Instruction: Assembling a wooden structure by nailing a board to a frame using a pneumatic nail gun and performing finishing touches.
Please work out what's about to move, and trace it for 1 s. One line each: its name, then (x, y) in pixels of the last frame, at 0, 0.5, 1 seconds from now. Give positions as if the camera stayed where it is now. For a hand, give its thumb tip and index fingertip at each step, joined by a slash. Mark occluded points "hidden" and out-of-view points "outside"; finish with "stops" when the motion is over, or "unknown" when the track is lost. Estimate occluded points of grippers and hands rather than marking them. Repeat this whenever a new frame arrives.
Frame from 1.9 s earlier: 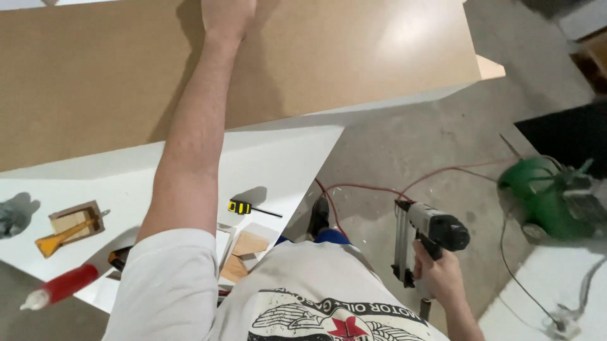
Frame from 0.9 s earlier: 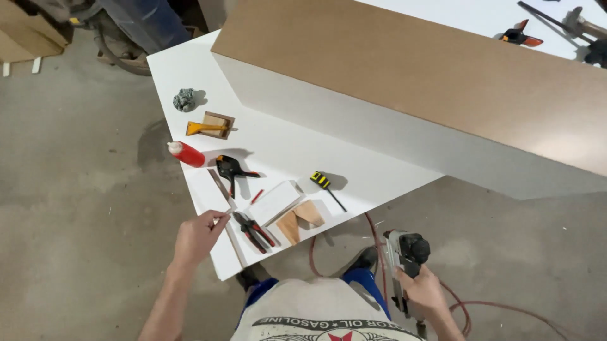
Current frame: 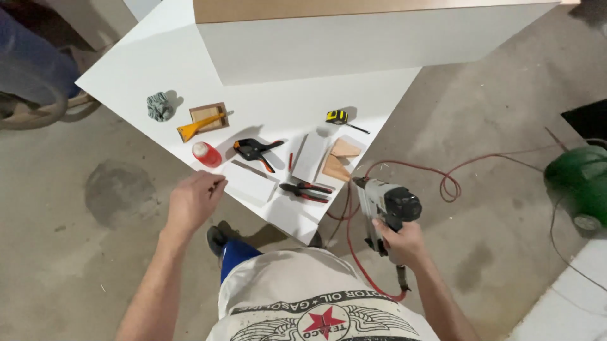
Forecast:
grey and black pneumatic nail gun: (389, 207) (350, 234) (310, 162)
left hand: (226, 180)/(225, 177) (210, 41)/(204, 44) (254, 26)/(252, 24)
right hand: (376, 216)/(387, 240) (332, 246)/(348, 246) (286, 171)/(293, 189)

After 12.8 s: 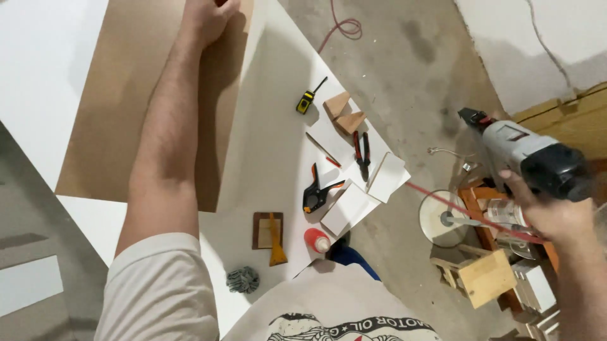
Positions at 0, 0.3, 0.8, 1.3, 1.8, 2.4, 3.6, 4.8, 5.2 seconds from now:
grey and black pneumatic nail gun: (526, 159) (547, 166) (535, 143) (521, 10) outside outside outside outside outside
right hand: (502, 171)/(519, 148) (525, 173)/(520, 188) (517, 151)/(511, 171) (511, 31)/(511, 49) outside outside outside outside outside

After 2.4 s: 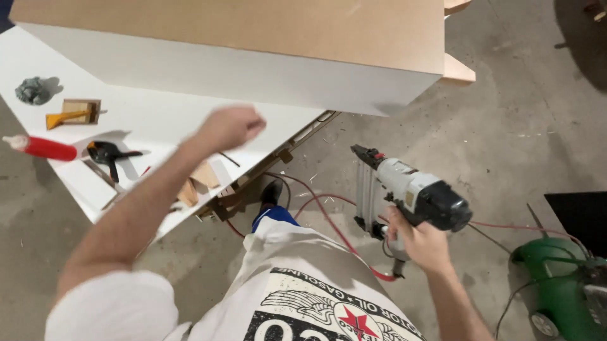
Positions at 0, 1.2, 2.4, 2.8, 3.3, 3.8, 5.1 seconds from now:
grey and black pneumatic nail gun: (410, 194) (418, 67) (410, 67) (410, 67) (411, 65) (422, 82) (411, 70)
left hand: (262, 130)/(260, 128) (355, 76)/(368, 83) (354, 77)/(362, 84) (352, 74)/(364, 84) (357, 71)/(368, 77) (356, 74)/(376, 75) (359, 79)/(373, 82)
right hand: (391, 207)/(394, 237) (394, 90)/(405, 112) (386, 89)/(398, 112) (386, 90)/(398, 115) (383, 88)/(396, 113) (392, 102)/(405, 125) (387, 94)/(400, 113)

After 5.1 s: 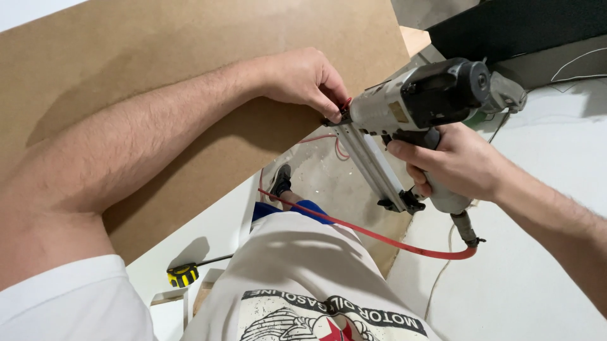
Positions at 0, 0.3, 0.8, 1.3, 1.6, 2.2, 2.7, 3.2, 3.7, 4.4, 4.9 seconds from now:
grey and black pneumatic nail gun: (408, 114) (408, 114) (411, 118) (408, 117) (407, 117) (407, 114) (406, 121) (423, 135) (395, 238) (345, 210) (300, 202)
left hand: (336, 120)/(350, 114) (335, 120)/(348, 113) (336, 121)/(347, 113) (340, 117)/(353, 107) (334, 116)/(349, 107) (334, 119)/(348, 112) (332, 123)/(341, 117) (336, 111)/(351, 94) (359, 108)/(359, 105) (264, 274)/(270, 274) outside
right hand: (391, 145)/(420, 171) (388, 145)/(419, 171) (391, 150)/(421, 173) (390, 146)/(416, 171) (388, 144)/(417, 175) (386, 144)/(413, 173) (383, 149)/(413, 181) (399, 170)/(420, 200) (387, 252)/(393, 259) (351, 226)/(361, 220) (306, 220)/(315, 220)

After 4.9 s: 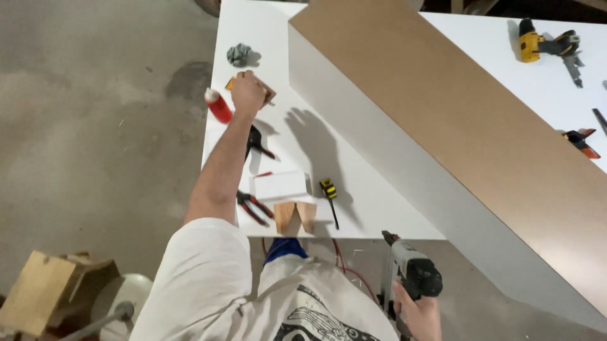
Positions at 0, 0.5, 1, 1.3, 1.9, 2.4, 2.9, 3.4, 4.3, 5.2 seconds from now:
grey and black pneumatic nail gun: (410, 270) (412, 320) (387, 280) (382, 289) outside outside outside outside (401, 272) (406, 265)
crumpled grey-green rag: (239, 55) (249, 55) (289, 30) (292, 34) (382, 123) (474, 211) (561, 285) outside (254, 70) (239, 45)
left hand: (256, 86)/(252, 79) (245, 62)/(244, 57) (290, 47)/(284, 26) (296, 56)/(289, 34) (375, 131)/(373, 113) (453, 212)/(459, 199) (525, 281)/(536, 272) outside (257, 78)/(251, 69) (286, 90)/(283, 98)
right hand: (392, 284)/(395, 296) (404, 288)/(411, 291) (367, 284)/(392, 283) (363, 296)/(363, 311) outside outside outside outside (382, 286)/(380, 270) (397, 277)/(402, 274)

